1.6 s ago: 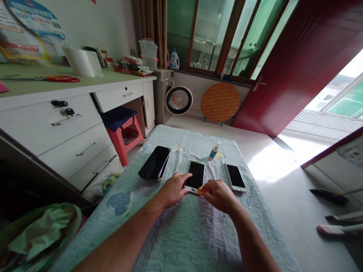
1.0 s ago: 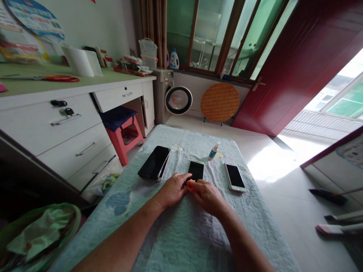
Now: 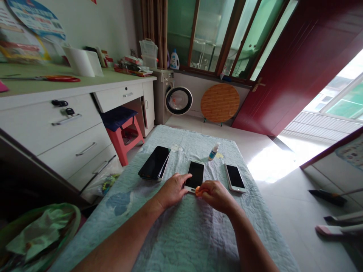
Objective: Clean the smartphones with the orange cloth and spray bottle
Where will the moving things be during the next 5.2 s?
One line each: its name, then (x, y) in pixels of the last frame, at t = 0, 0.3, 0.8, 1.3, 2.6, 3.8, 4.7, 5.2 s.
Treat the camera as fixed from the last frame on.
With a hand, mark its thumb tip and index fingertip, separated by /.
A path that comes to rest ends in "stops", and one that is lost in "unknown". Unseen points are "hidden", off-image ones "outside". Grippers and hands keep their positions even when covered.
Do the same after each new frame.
orange cloth: (199, 191) (200, 191) (190, 183) (199, 175) (201, 177) (201, 162) (196, 166) (194, 160)
right hand: (204, 193)/(197, 197) (205, 193)/(200, 198) (195, 189)/(189, 190) (203, 180)/(197, 175) (206, 181)/(199, 179) (202, 165)/(199, 165) (198, 166)/(194, 167) (197, 165)/(193, 164)

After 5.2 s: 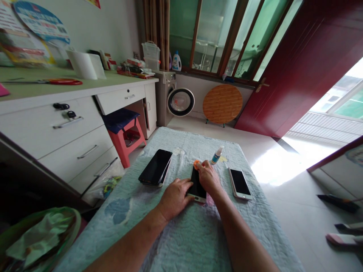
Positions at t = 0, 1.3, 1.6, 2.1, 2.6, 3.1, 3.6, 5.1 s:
orange cloth: (197, 164) (193, 165) (198, 165) (207, 169) (206, 188) (205, 183) (204, 167) (199, 179)
right hand: (199, 169)/(195, 168) (196, 169)/(192, 168) (200, 169)/(197, 169) (209, 172)/(207, 175) (208, 190)/(207, 193) (207, 183)/(208, 189) (206, 168)/(203, 170) (200, 180)/(198, 181)

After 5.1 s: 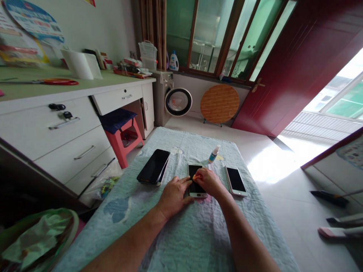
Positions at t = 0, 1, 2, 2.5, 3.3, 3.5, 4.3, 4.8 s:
orange cloth: (196, 178) (209, 177) (206, 173) (206, 172) (206, 193) (205, 199) (199, 194) (191, 197)
left hand: (196, 199)/(196, 182) (194, 198)/(193, 182) (194, 199)/(194, 185) (194, 199)/(194, 185) (195, 197)/(193, 185) (196, 198)/(193, 184) (188, 189)/(193, 182) (188, 189)/(194, 183)
right hand: (197, 179)/(195, 179) (210, 176)/(206, 175) (206, 172)/(205, 175) (206, 174)/(204, 173) (209, 190)/(208, 193) (208, 197)/(205, 197) (202, 197)/(198, 197) (192, 194)/(192, 195)

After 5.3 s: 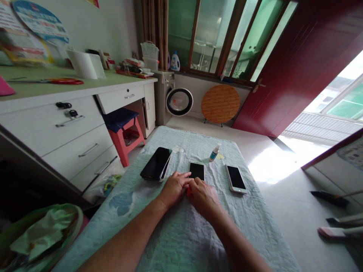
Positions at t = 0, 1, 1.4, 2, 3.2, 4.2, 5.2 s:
orange cloth: (189, 192) (189, 190) (197, 193) (199, 182) (205, 170) (205, 198) (203, 167)
left hand: (191, 186)/(196, 181) (191, 186)/(196, 181) (189, 185)/(195, 180) (189, 185)/(195, 179) (192, 195)/(195, 180) stops
right hand: (190, 189)/(190, 189) (189, 188)/(189, 189) (198, 190)/(200, 190) (203, 182)/(204, 184) (204, 176)/(204, 175) (206, 197)/(205, 203) (203, 171)/(201, 173)

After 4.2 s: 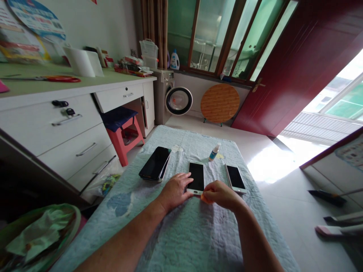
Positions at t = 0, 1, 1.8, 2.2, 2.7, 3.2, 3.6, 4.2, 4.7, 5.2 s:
orange cloth: (205, 198) (203, 167) (197, 159) (193, 160) (201, 160) (196, 160) (191, 159) (200, 161) (201, 173) (197, 174)
right hand: (206, 197)/(204, 203) (202, 171)/(201, 172) (198, 160)/(197, 162) (195, 160)/(193, 160) (203, 162)/(201, 163) (192, 159)/(191, 161) (192, 159)/(190, 160) (201, 162)/(199, 164) (202, 178)/(200, 179) (198, 179)/(195, 181)

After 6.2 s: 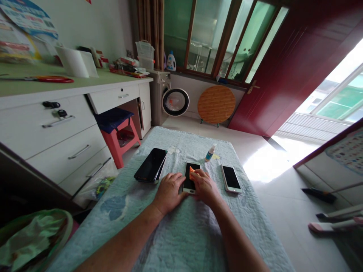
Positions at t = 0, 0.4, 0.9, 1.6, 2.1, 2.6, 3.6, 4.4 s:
orange cloth: (192, 173) (200, 171) (189, 178) (195, 162) (184, 162) (186, 161) (197, 165) (195, 185)
left hand: (190, 193)/(187, 178) (188, 193)/(188, 177) (192, 194)/(189, 182) (190, 195)/(189, 181) (192, 193)/(191, 182) (192, 193)/(191, 183) (190, 190)/(189, 187) (189, 191)/(190, 182)
right hand: (194, 179)/(189, 178) (201, 176)/(197, 176) (194, 185)/(187, 185) (195, 168)/(192, 166) (188, 167)/(181, 164) (191, 168)/(184, 168) (200, 172)/(193, 165) (203, 188)/(197, 195)

